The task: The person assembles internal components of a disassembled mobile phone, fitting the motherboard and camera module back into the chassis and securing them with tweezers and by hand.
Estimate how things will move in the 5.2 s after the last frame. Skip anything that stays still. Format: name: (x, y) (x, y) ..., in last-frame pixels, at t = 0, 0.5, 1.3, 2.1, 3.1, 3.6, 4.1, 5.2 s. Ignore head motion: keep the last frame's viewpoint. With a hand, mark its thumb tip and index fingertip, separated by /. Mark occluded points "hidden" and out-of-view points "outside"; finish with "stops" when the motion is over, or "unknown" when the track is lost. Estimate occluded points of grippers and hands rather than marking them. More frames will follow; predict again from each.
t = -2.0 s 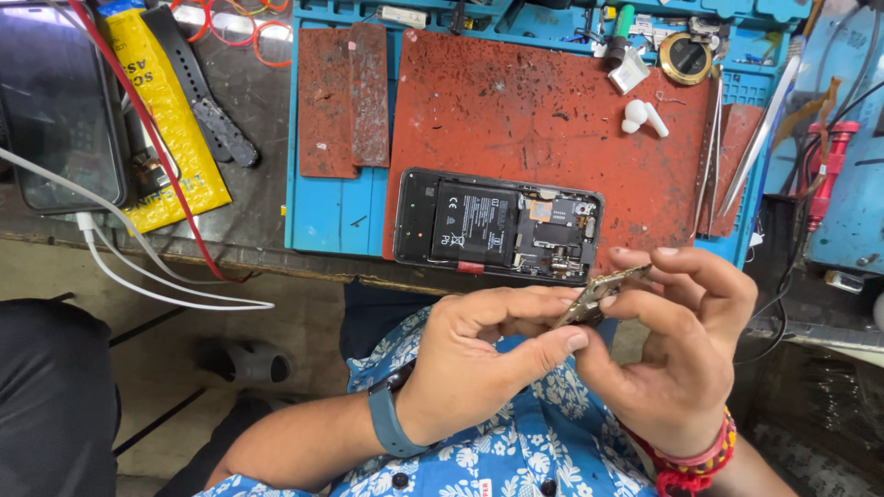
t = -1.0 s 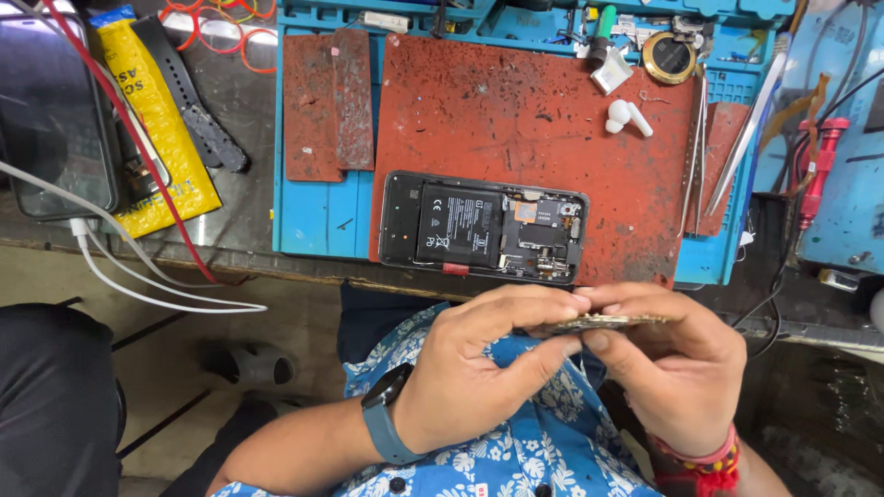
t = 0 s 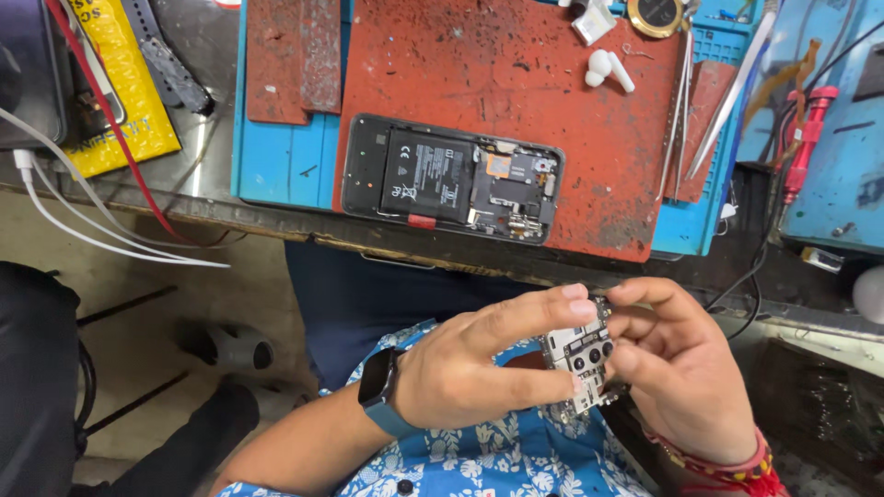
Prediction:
phone motherboard with camera module: (583, 353) (566, 332) (543, 331) (543, 319) (535, 190) (523, 188) (544, 191) (522, 190)
left hand: (548, 391)/(567, 388) (538, 356)/(552, 289) (514, 342)/(534, 263) (512, 327)/(526, 241) (443, 242)/(444, 204) (456, 239)/(461, 202) (468, 246)/(484, 192) (452, 238)/(461, 226)
right hand: (621, 350)/(615, 293) (594, 351)/(620, 291) (566, 353)/(572, 281) (586, 346)/(584, 272) (552, 248)/(572, 172) (540, 251)/(560, 176) (559, 252)/(584, 182) (543, 259)/(569, 188)

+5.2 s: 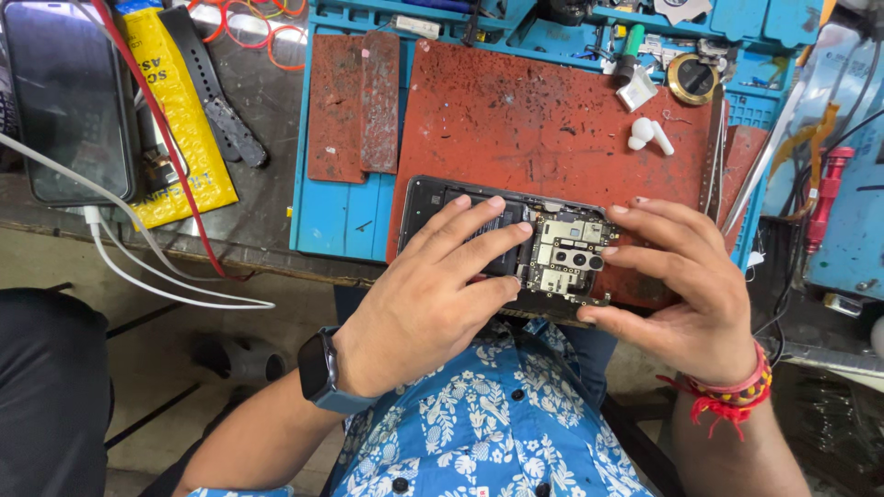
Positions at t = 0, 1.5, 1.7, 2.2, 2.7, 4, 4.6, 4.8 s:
left hand: (503, 301)/(512, 289) (491, 305)/(508, 291) (492, 304)/(508, 290) (493, 305)/(508, 290) (497, 302)/(508, 289) (512, 320)/(516, 280) (508, 299)/(521, 267) (508, 302)/(529, 252)
right hand: (584, 318)/(614, 256) (586, 315)/(611, 250) (582, 314)/(608, 249) (580, 315)/(610, 250) (577, 311)/(608, 247) (571, 308)/(593, 244) (581, 306)/(592, 265) (581, 302)/(588, 273)

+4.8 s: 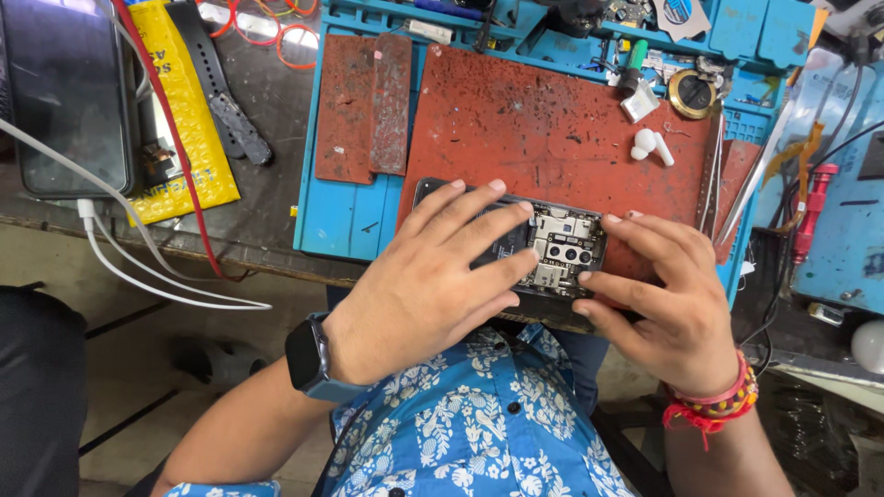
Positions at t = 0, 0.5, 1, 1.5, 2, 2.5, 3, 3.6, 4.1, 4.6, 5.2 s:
phone motherboard with camera module: (564, 251) (559, 264) (597, 314) (539, 351) (547, 367) (557, 402) (557, 399) (559, 394) (567, 391) (574, 405) (579, 410)
open black phone chassis with battery: (507, 239) (501, 268) (560, 343) (523, 388) (532, 394) (539, 416) (535, 420) (540, 416) (547, 415) (551, 423) (556, 428)
left hand: (512, 306)/(534, 256) (480, 315)/(501, 224) (552, 455)/(488, 302) (511, 364)/(519, 299) (521, 384)/(541, 343) (526, 420)/(565, 401) (523, 419)/(564, 396) (527, 414)/(565, 379) (529, 412)/(572, 369) (533, 422)/(581, 388) (538, 431)/(584, 394)
right hand: (581, 307)/(588, 278) (570, 341)/(588, 332) (635, 339)/(610, 306) (585, 369)/(592, 321) (611, 370)/(606, 356) (631, 373)/(563, 368) (605, 390)/(578, 369) (614, 381)/(588, 371) (618, 380)/(600, 373) (626, 404)/(596, 387) (626, 407)/(604, 396)

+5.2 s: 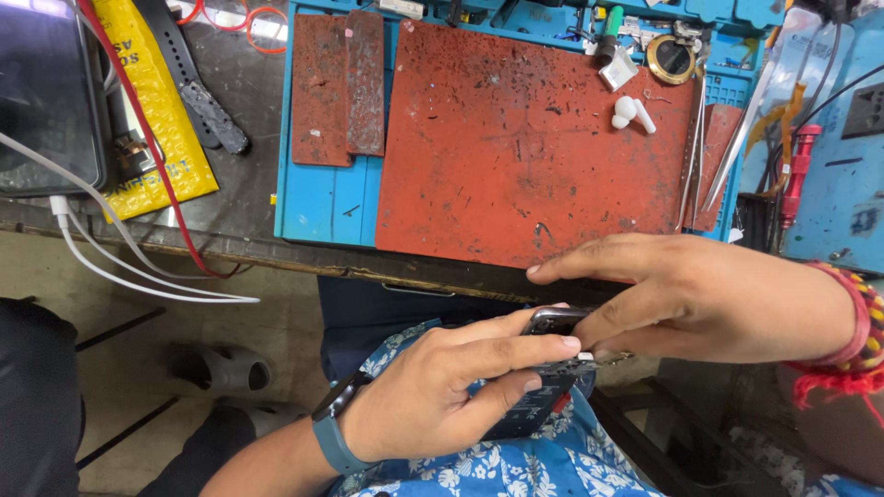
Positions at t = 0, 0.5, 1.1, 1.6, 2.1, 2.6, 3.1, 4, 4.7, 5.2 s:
phone motherboard with camera module: (566, 363) (558, 342) (553, 335) (559, 327) (557, 345) (574, 360) (571, 337) (548, 324) (561, 328) (552, 315)
open black phone chassis with battery: (544, 381) (542, 376) (541, 366) (546, 360) (549, 357) (557, 365) (554, 362) (539, 361) (544, 361) (535, 351)
left hand: (527, 387)/(569, 344) (529, 369)/(559, 317) (527, 364)/(551, 314) (535, 360)/(552, 294) (532, 366)/(554, 334) (542, 381)/(566, 344) (539, 365)/(574, 308) (550, 344)/(546, 265) (535, 335)/(548, 269) (525, 336)/(534, 257)
right hand: (613, 358)/(591, 349) (641, 329)/(598, 338) (613, 355)/(594, 304) (623, 376)/(617, 338) (667, 367)/(670, 345) (608, 352)/(598, 321) (625, 333)/(616, 325) (571, 335)/(596, 301) (619, 338)/(624, 317) (604, 347)/(616, 299)

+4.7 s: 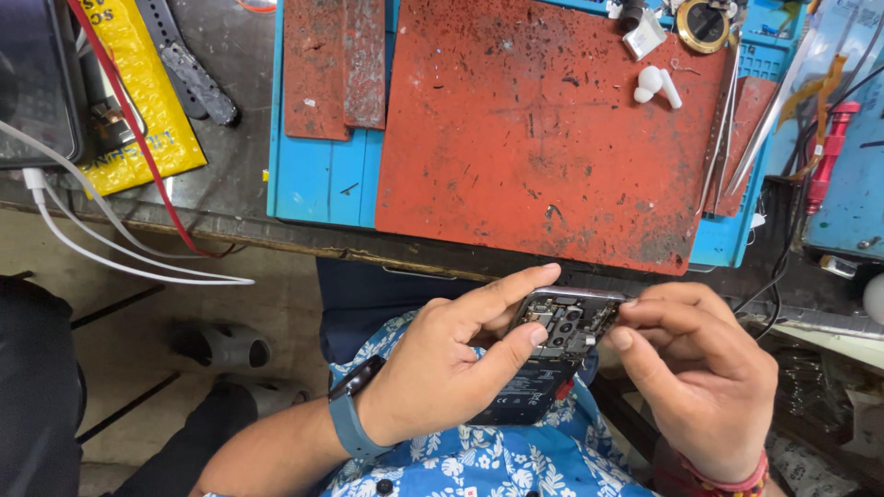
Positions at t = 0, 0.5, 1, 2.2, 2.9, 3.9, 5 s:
phone motherboard with camera module: (564, 326) (555, 314) (568, 193) (560, 176) stops
open black phone chassis with battery: (544, 359) (535, 351) (510, 213) (498, 178) stops
left hand: (536, 335)/(553, 265) (525, 335)/(538, 251) (535, 172)/(581, 132) (519, 242)/(530, 183) (513, 233)/(510, 220) (504, 251)/(511, 227) (507, 243)/(511, 224)
right hand: (624, 336)/(630, 314) (607, 345)/(622, 296) (702, 274)/(729, 245) (593, 236)/(594, 216) (594, 229)/(593, 211) (613, 234)/(579, 213) (598, 239)/(586, 209)

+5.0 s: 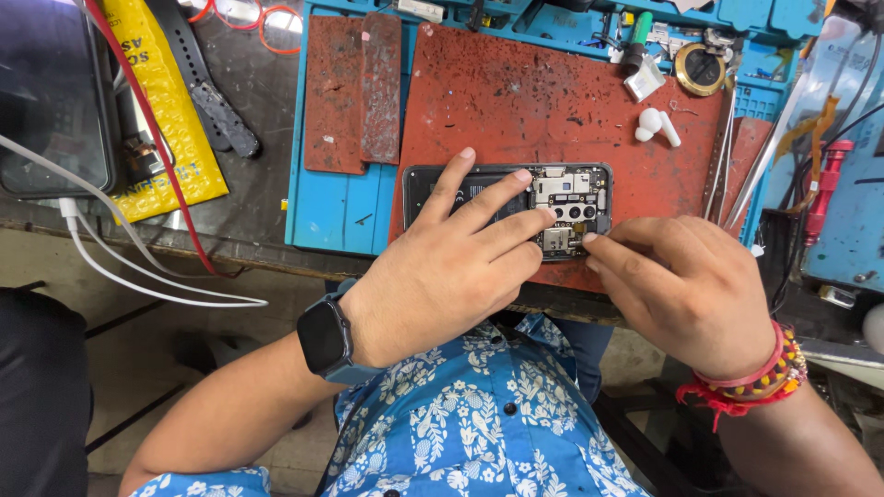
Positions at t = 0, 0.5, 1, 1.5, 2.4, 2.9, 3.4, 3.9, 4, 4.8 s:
curved metal tweezers: (722, 152) (722, 152) (722, 152) (722, 152) (762, 188) (714, 316) (631, 333) (610, 326) (610, 329) (666, 281)
left hand: (516, 276)/(520, 259) (518, 287)/(521, 263) (521, 283)/(530, 258) (533, 281)/(538, 253) (538, 275)/(543, 248) (535, 283)/(544, 245) (537, 279)/(547, 241) (544, 281)/(534, 252) (542, 283)/(537, 253) (544, 281)/(550, 240)
right hand: (603, 274)/(592, 246) (561, 266)/(571, 181) (573, 248)/(578, 177) (755, 174)/(784, 148) (753, 202)/(790, 152) (649, 297)/(698, 304) (592, 314)/(616, 328) (576, 308)/(590, 325) (577, 304)/(593, 325) (606, 275)/(607, 242)

